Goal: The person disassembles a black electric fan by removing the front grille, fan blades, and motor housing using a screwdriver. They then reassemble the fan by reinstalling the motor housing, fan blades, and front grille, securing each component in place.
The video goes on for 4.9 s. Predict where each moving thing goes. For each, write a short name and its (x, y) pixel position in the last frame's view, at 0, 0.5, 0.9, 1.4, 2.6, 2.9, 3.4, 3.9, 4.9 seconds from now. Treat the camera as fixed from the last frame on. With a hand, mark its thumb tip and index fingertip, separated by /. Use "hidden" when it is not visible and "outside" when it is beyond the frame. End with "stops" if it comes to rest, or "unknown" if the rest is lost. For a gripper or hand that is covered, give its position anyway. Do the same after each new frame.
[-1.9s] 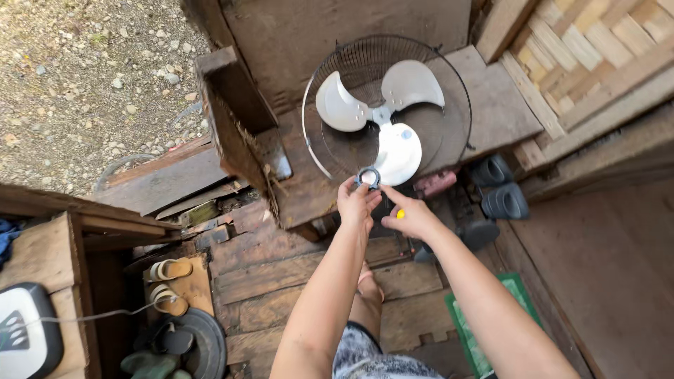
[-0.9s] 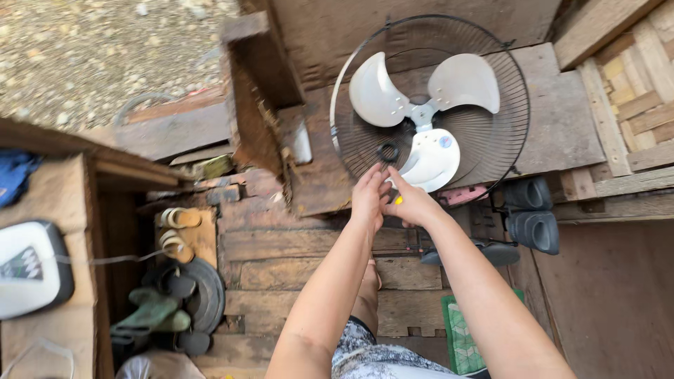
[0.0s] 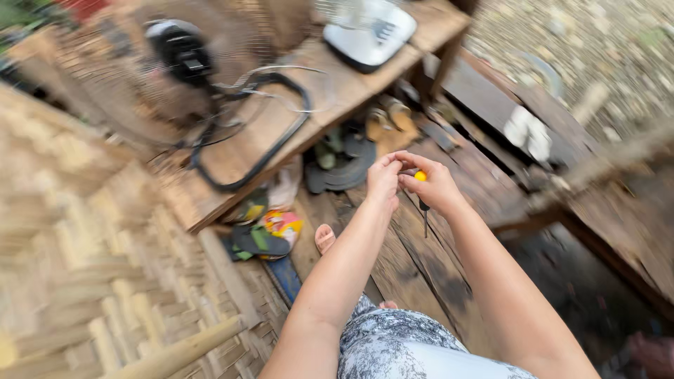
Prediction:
yellow and black screwdriver: (422, 198) (287, 116) (264, 67) (267, 38) (254, 63) (305, 76) (462, 118) outside outside
black wire rear fan grille: (174, 68) (174, 68) (174, 68) (186, 51) (228, 82) (277, 92) (424, 137) (600, 225) outside
left hand: (400, 160)/(404, 154) (231, 126)/(230, 122) (212, 90)/(212, 86) (101, 26)/(121, 24) (202, 31)/(218, 37) (266, 44)/(279, 52) (389, 79)/(397, 89) (495, 172)/(483, 156) outside
right hand: (403, 179)/(398, 157) (264, 102)/(261, 79) (238, 45)/(237, 10) (240, 17)/outside (229, 26)/(231, 8) (292, 40)/(300, 31) (467, 69)/(479, 71) outside outside

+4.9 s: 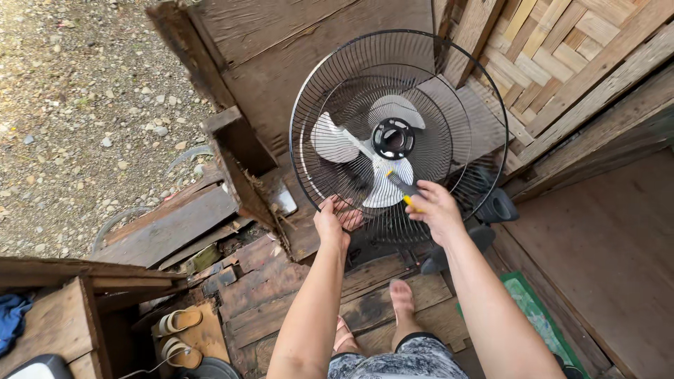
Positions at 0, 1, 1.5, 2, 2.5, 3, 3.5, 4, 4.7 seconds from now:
yellow and black screwdriver: (398, 183) (431, 136) (417, 144) (367, 178) (254, 293) outside outside outside outside
black wire rear fan grille: (394, 138) (366, 143) (370, 148) (376, 145) (376, 145) (376, 145) hidden hidden hidden
left hand: (329, 198)/(338, 196) (341, 193)/(354, 196) (352, 191)/(330, 199) (339, 211)/(324, 202) (256, 282)/(255, 272) outside outside outside outside
right hand: (414, 199)/(421, 182) (425, 169)/(432, 157) (418, 176)/(428, 161) (377, 199)/(378, 189) (288, 288)/(281, 271) outside outside outside outside

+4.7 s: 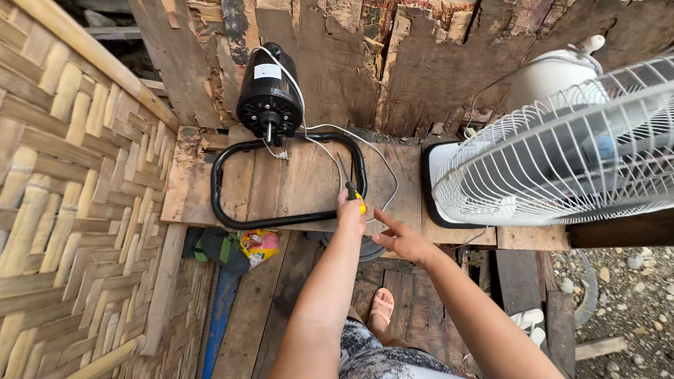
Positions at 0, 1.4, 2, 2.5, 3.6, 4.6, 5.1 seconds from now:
yellow and black screwdriver: (353, 191) (337, 184) stops
white wire front fan grille: (574, 163) (574, 163) (574, 163) (574, 163) (607, 137) (530, 124) (532, 119)
left hand: (362, 200)/(348, 189) (348, 207)/(335, 192) (417, 225)/(416, 225) (542, 244)/(541, 246) outside outside outside
right hand: (375, 239)/(377, 213) (398, 242)/(394, 215) (413, 225)/(412, 211) (557, 250)/(541, 228) outside outside outside

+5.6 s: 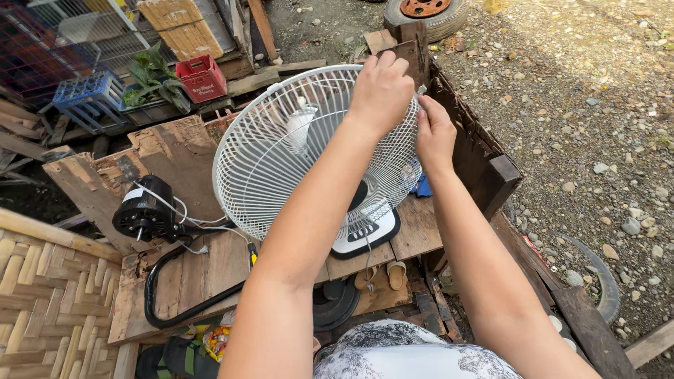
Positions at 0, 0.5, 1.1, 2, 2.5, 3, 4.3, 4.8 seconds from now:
white wire front fan grille: (321, 163) (331, 149) (348, 152) (358, 158) (356, 157) (356, 156) (373, 156) (374, 156)
left hand: (403, 90)/(402, 88) (231, 164)/(227, 136) (237, 197)/(246, 202) (247, 207)/(243, 204) (243, 207)/(240, 201) (236, 193)/(241, 212) (311, 237)/(318, 231) (323, 228)/(333, 230)
right hand: (421, 111)/(424, 96) (265, 170)/(250, 140) (259, 245)/(239, 225) (261, 245)/(248, 228) (258, 247)/(246, 232) (256, 250)/(247, 236) (338, 268)/(323, 244) (343, 262)/(328, 241)

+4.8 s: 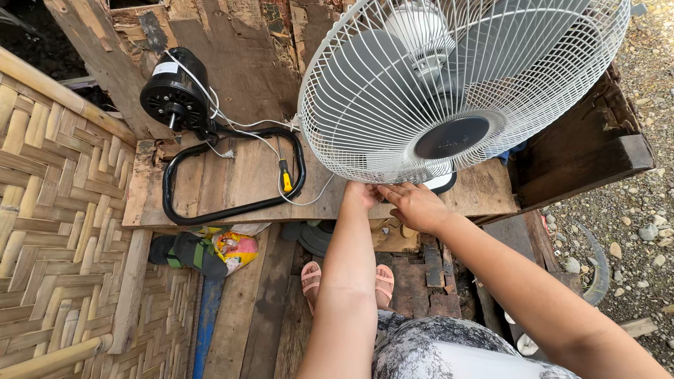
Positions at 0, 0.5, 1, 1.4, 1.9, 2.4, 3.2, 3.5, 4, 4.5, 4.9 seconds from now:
white wire front fan grille: (455, 95) (441, 85) (442, 96) (443, 97) (452, 100) (425, 90) (376, 77) (367, 75) (356, 87) (392, 83) (393, 87)
left hand: (365, 166)/(376, 171) (344, 144)/(366, 143) (348, 156)/(357, 156) (349, 148)/(364, 154) (352, 159)/(360, 158) (343, 172)/(367, 166) (440, 183)/(435, 168) (450, 185)/(450, 165) (448, 187)/(451, 173) (423, 181)/(423, 174) (308, 157)/(317, 161)
right hand: (395, 214)/(382, 186) (386, 204)/(373, 178) (377, 202)/(364, 176) (370, 200)/(363, 180) (373, 201)/(368, 182) (397, 201)/(405, 177) (464, 156)/(456, 146) (454, 146)/(445, 140) (441, 158)/(435, 160) (562, 108)/(530, 92) (567, 58)/(572, 45)

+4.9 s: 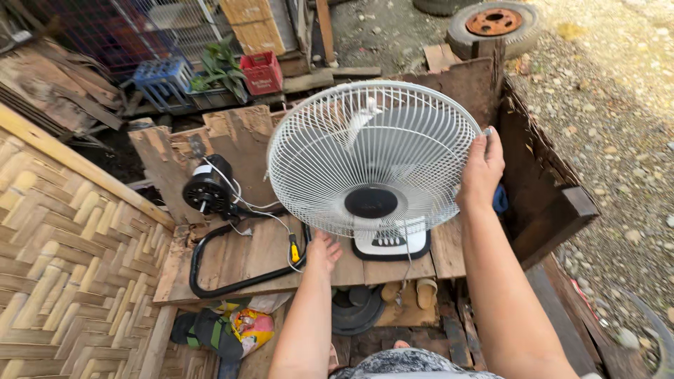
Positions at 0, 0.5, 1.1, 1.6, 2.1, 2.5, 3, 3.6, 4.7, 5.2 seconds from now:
white wire front fan grille: (374, 165) (370, 168) (371, 171) (359, 184) (378, 260) outside outside hidden outside outside
left hand: (317, 226)/(326, 230) (295, 222)/(316, 212) (290, 234)/(306, 218) (289, 239)/(309, 220) (309, 265)/(333, 262) (373, 316)/(397, 329) outside outside outside outside
right hand: (480, 135)/(487, 126) (475, 127)/(480, 120) (490, 134)/(492, 119) (480, 152)/(484, 151) (473, 309)/(510, 308) outside unknown

